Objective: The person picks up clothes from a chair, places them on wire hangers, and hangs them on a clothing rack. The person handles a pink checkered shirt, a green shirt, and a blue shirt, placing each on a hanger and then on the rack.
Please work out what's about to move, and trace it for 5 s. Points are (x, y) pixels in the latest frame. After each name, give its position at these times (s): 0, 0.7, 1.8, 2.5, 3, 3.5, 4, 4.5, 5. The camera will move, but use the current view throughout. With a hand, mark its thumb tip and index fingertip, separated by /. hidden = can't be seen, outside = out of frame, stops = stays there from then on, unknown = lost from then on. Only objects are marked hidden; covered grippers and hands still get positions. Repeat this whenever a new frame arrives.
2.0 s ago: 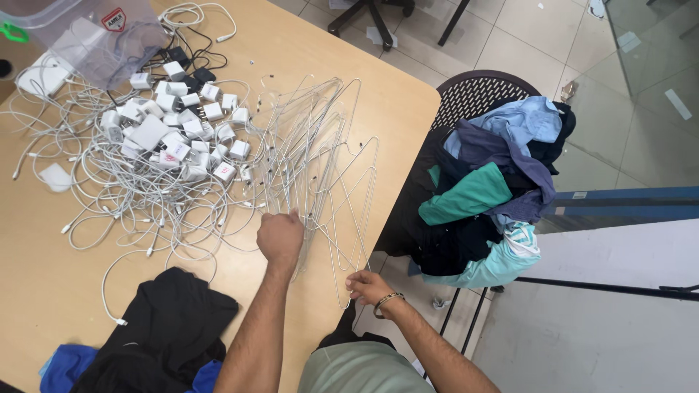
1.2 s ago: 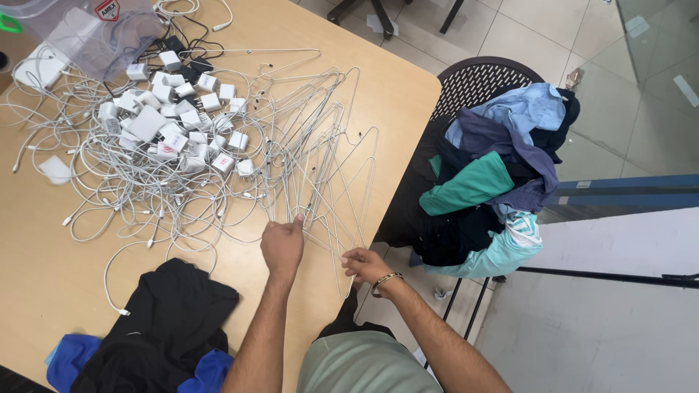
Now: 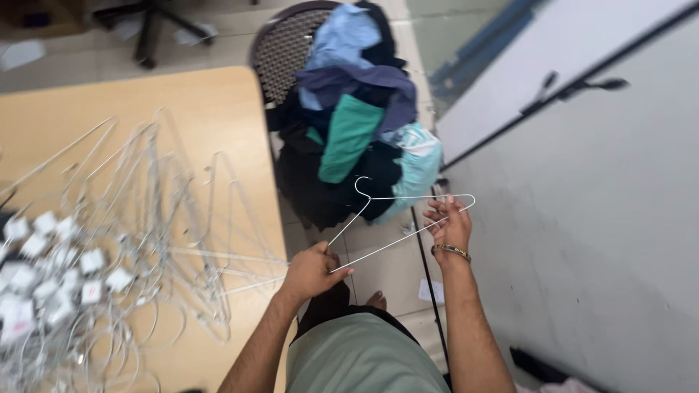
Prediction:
white wire hanger: (377, 221) (405, 212) (417, 174) (459, 182) (470, 192) (570, 208) (616, 211) (634, 203) (660, 239)
green drawstring garment: (349, 136) (349, 136) (348, 114) (373, 27) (422, 95) (461, 182) (500, 224) (520, 224) (496, 247)
left hand: (351, 272)/(334, 273) (372, 211)/(368, 194) (342, 123)/(338, 119) outside outside (503, 99)/(508, 56) (505, 184)/(517, 172) (537, 280)/(548, 205) (561, 244)/(560, 225)
right hand: (448, 199)/(448, 196) (419, 264)/(432, 242) (410, 193)/(407, 197) (448, 208)/(445, 207) (439, 239)/(465, 212) (553, 231)/(542, 231) (604, 221)/(589, 208) (599, 199)/(595, 200) (632, 224)/(626, 227)

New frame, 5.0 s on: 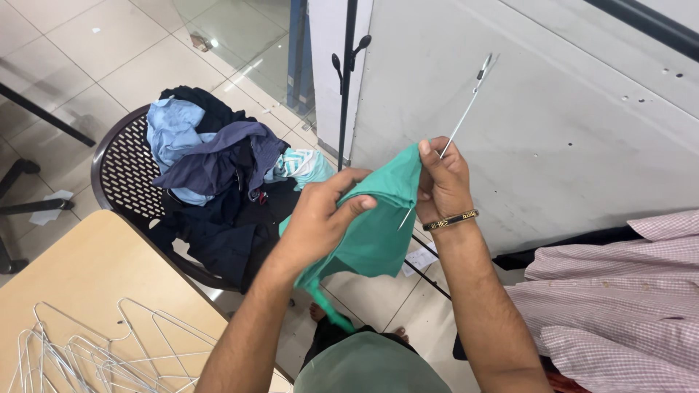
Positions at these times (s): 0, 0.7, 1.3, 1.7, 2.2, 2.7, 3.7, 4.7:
white wire hanger: (450, 142) (425, 151) (637, 189) (621, 164) (645, 166) (584, 202) (409, 171) (519, 272)
green drawstring garment: (366, 224) (384, 241) (388, 220) (380, 208) (453, 224) (424, 242) (389, 261) (401, 248)
left hand: (375, 199)/(375, 184) (393, 161)/(398, 162) (190, 180)/(161, 166) (218, 182)/(193, 156) (370, 209)/(377, 191) (407, 189)/(407, 186) (422, 165)/(420, 176) (359, 216)/(365, 214)
right hand: (427, 145)/(429, 148) (400, 188)/(404, 172) (548, 167)/(549, 171) (564, 159)/(556, 156) (585, 158)/(582, 164) (511, 193)/(536, 196) (376, 226)/(379, 224) (412, 270)/(411, 271)

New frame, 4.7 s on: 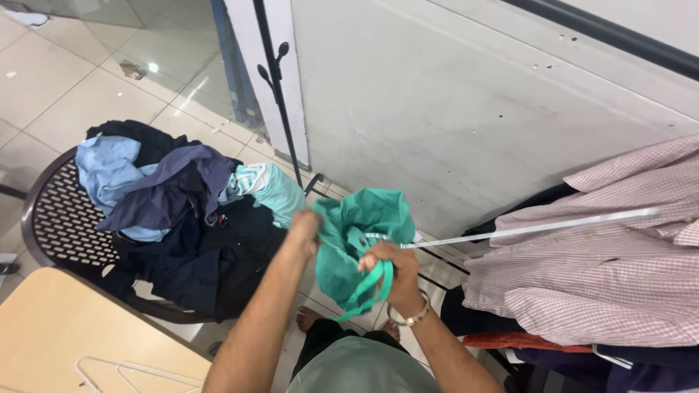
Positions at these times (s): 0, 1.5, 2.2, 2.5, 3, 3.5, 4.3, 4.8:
white wire hanger: (459, 239) (338, 206) (350, 193) (359, 195) (420, 211) (366, 237) (392, 232) (387, 214)
green drawstring garment: (360, 240) (332, 254) (338, 248) (341, 248) (338, 235) (356, 231) (359, 239) (352, 212)
left hand: (320, 218)/(326, 214) (354, 166)/(353, 195) (343, 151)/(337, 163) (350, 155)/(343, 167) (345, 175)/(370, 148) (343, 162)/(373, 123) (360, 184)/(376, 163) (341, 161)/(355, 139)
right hand: (363, 260)/(363, 260) (360, 267)/(370, 281) (339, 272)/(364, 213) (375, 242)/(376, 216) (421, 258)/(409, 250) (389, 270)/(382, 264) (407, 215)/(400, 201) (412, 224)/(398, 221)

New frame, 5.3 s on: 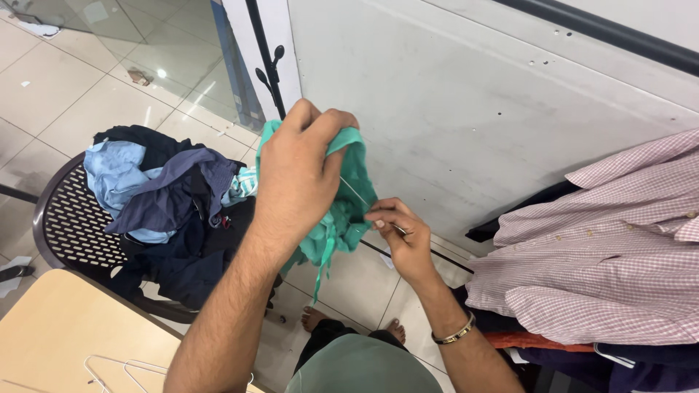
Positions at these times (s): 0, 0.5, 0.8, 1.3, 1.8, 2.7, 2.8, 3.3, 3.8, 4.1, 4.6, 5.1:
white wire hanger: (369, 207) (369, 209) (354, 209) (353, 240) (358, 222) (374, 284) (381, 295) (454, 270) (503, 245) (524, 220) (546, 229) (563, 197)
green drawstring garment: (333, 202) (338, 190) (341, 203) (328, 215) (326, 193) (336, 229) (346, 240) (410, 281) (429, 272) (446, 249) (447, 243) (470, 236)
left hand: (335, 148)/(349, 126) (351, 158)/(367, 132) (355, 147)/(369, 127) (267, 98)/(275, 98) (294, 96)/(301, 94) (293, 86)/(304, 77) (315, 94)/(325, 86) (396, 207)/(392, 197) (432, 220)/(420, 206) (462, 194)/(440, 187) (471, 209)/(448, 204) (489, 189)/(468, 188)
right hand: (377, 220)/(367, 220) (371, 223)/(362, 221) (355, 219)/(347, 221) (362, 266)/(361, 252) (368, 232)/(371, 221) (371, 313)/(370, 296) (378, 328)/(390, 315) (444, 257)/(439, 269) (501, 224)/(493, 209) (572, 200)/(580, 165) (540, 204)/(539, 194) (640, 193)/(612, 181)

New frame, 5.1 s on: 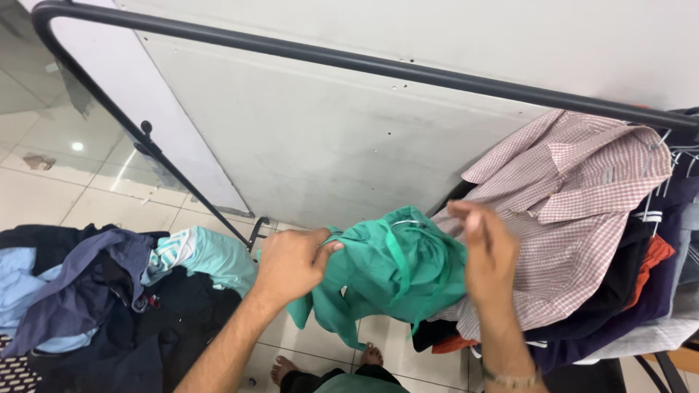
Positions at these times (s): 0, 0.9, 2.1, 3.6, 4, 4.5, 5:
white wire hanger: (393, 246) (474, 214) (631, 163) (606, 159) hidden hidden hidden
green drawstring garment: (377, 267) (420, 238) (503, 249) (512, 227) stops
left hand: (341, 243)/(326, 243) (463, 268)/(467, 239) (621, 175)/(594, 123) (444, 237)/(432, 202) (288, 268)/(272, 240) outside outside
right hand: (465, 224)/(452, 210) (461, 232)/(459, 233) (620, 185)/(639, 170) (493, 283)/(514, 272) (271, 276)/(277, 252) outside outside

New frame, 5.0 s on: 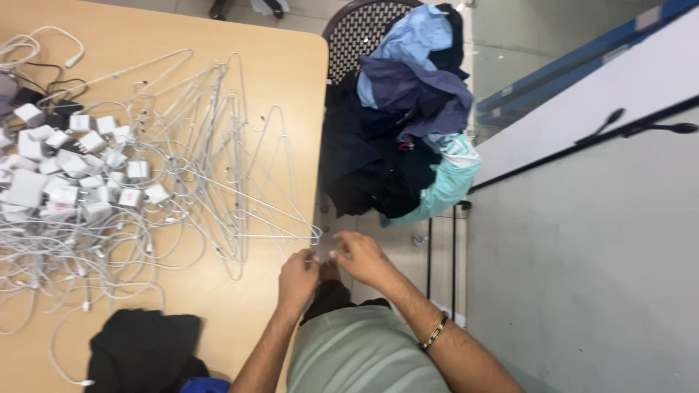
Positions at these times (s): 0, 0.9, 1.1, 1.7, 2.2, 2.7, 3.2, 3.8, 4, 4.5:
white wire hanger: (242, 213) (273, 220) (267, 225) (259, 236) (264, 216) (313, 202) (394, 212) (446, 213) (450, 202) (472, 179)
left hand: (316, 258)/(314, 251) (261, 248)/(244, 241) (240, 245)/(228, 243) (227, 245)/(232, 252) (223, 231)/(224, 232) (319, 203)/(320, 210) (416, 231)/(408, 239) (443, 198)/(436, 200) (437, 177)/(433, 180) (458, 106)/(450, 99)
right hand: (333, 252)/(338, 234) (319, 222)/(322, 218) (313, 226)/(318, 221) (301, 237)/(304, 234) (298, 231)/(304, 232) (330, 243)/(339, 214) (392, 248)/(394, 240) (443, 239)/(441, 242) (448, 222)/(445, 226) (469, 180)/(466, 182)

